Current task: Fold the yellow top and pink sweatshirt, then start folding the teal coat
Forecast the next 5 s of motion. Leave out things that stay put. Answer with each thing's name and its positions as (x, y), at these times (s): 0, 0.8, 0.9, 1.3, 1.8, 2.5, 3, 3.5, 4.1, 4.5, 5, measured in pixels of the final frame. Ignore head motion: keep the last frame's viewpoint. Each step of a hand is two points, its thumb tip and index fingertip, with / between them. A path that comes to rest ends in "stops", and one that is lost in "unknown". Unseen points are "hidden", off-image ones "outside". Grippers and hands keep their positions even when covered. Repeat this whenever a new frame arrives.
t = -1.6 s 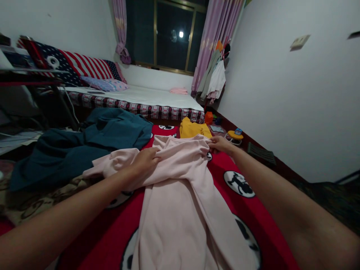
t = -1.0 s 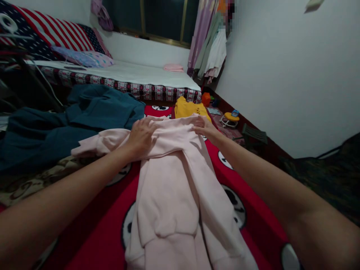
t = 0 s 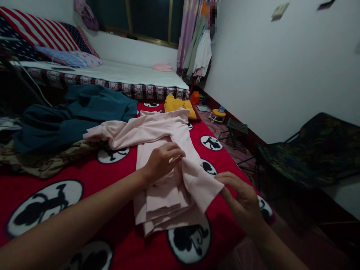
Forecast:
pink sweatshirt: (166, 157) (168, 158) (168, 156) (166, 160) (161, 150) (161, 158) (161, 160) (169, 162) (169, 161) (170, 156) (170, 152)
left hand: (180, 158)/(184, 159) (167, 166)/(174, 168) (171, 174)/(179, 177) (174, 195)/(187, 190) (96, 129)/(95, 123) (108, 134)/(98, 138) (117, 73)/(114, 69) (164, 166)/(169, 158) (156, 148)/(153, 143) (158, 144)/(161, 142) (180, 156)/(180, 155)
right hand: (217, 188)/(211, 185) (220, 210)/(216, 213) (224, 205)/(217, 209) (193, 197)/(183, 187) (174, 127)/(176, 120) (160, 139)/(163, 136) (172, 125)/(169, 129) unknown

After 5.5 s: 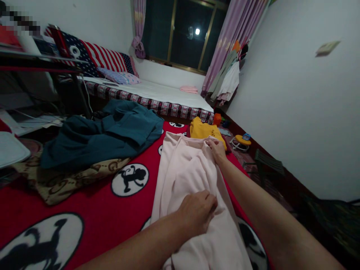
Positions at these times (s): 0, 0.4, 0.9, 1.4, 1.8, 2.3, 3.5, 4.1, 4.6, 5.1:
pink sweatshirt: (194, 191) (195, 192) (194, 193) (193, 193) (193, 188) (195, 195) (195, 217) (218, 210) (192, 173) (190, 175)
left hand: (213, 215)/(214, 210) (202, 188)/(198, 170) (193, 180)/(190, 165) (194, 180)/(190, 165) (190, 179)/(181, 161) (181, 171)/(177, 161) (160, 229)/(180, 239) (174, 214)/(174, 205) (167, 178)/(161, 167) (161, 176)/(159, 176)

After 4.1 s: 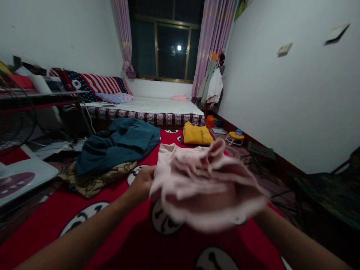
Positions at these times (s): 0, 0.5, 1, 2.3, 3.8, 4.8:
pink sweatshirt: (200, 176) (186, 163) (185, 165) (183, 164) (187, 165) (184, 166)
left hand: (171, 177)/(172, 179) (167, 168)/(162, 162) (163, 168)/(161, 170) (162, 173)/(157, 175) (171, 155)/(167, 155) (183, 158)/(184, 150)
right hand: (213, 165)/(203, 165) (209, 168)/(210, 165) (195, 151)/(192, 149) (196, 144)/(198, 145) (205, 153)/(208, 153) (190, 152)/(189, 150)

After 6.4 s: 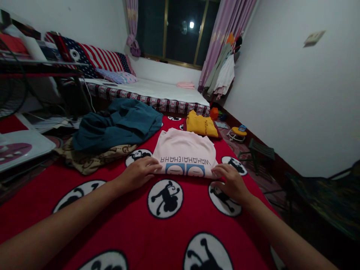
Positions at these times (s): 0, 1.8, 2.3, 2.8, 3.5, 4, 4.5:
pink sweatshirt: (185, 154) (192, 154) (180, 121) (181, 145) (182, 163) stops
left hand: (154, 173)/(162, 168) (158, 170)/(164, 165) (186, 132)/(188, 121) (208, 187)/(214, 175) (173, 176)/(176, 165) (152, 162)/(150, 160) (148, 164)/(145, 174)
right hand: (212, 178)/(212, 172) (157, 146)/(161, 141) unknown

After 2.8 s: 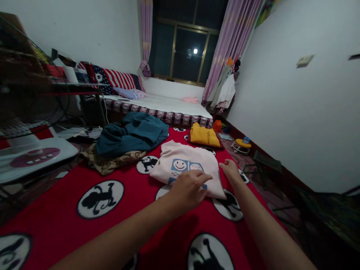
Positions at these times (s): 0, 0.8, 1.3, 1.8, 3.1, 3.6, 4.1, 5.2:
pink sweatshirt: (184, 149) (186, 167) (185, 165) (185, 165) (187, 168) (187, 167) (187, 168) (192, 155)
left hand: (209, 187)/(214, 176) (178, 179)/(181, 170) (160, 166)/(157, 165) (156, 168)/(153, 176) (185, 153)/(183, 146) (166, 184)/(164, 169) (164, 167)/(155, 167) unknown

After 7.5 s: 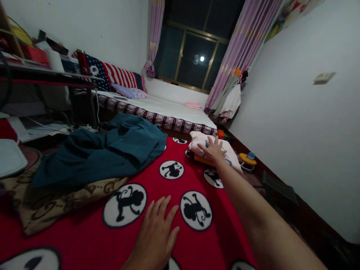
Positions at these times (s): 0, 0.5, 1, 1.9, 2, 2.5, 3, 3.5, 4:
teal coat: (108, 151) (108, 151) (108, 151) (118, 147) (115, 148) (116, 166) (123, 240) (131, 215) (130, 219)
tan patterned garment: (62, 200) (62, 200) (62, 200) (62, 200) (62, 200) outside outside (40, 182) (40, 182)
left hand: (175, 226)/(179, 207) (179, 227)/(179, 207) (176, 230)/(179, 211) (137, 155)/(132, 149) (136, 156)/(132, 152) (169, 201)/(159, 195) (143, 212)/(144, 184) (124, 197)/(124, 171) (112, 192)/(123, 170)
right hand: (200, 146)/(209, 140) (188, 176)/(195, 168) (186, 207)/(187, 196) (190, 206)/(187, 200) (190, 206)/(187, 201) (200, 198)/(195, 193) (192, 203)/(185, 196) (154, 230)/(164, 196) (152, 229)/(165, 195)

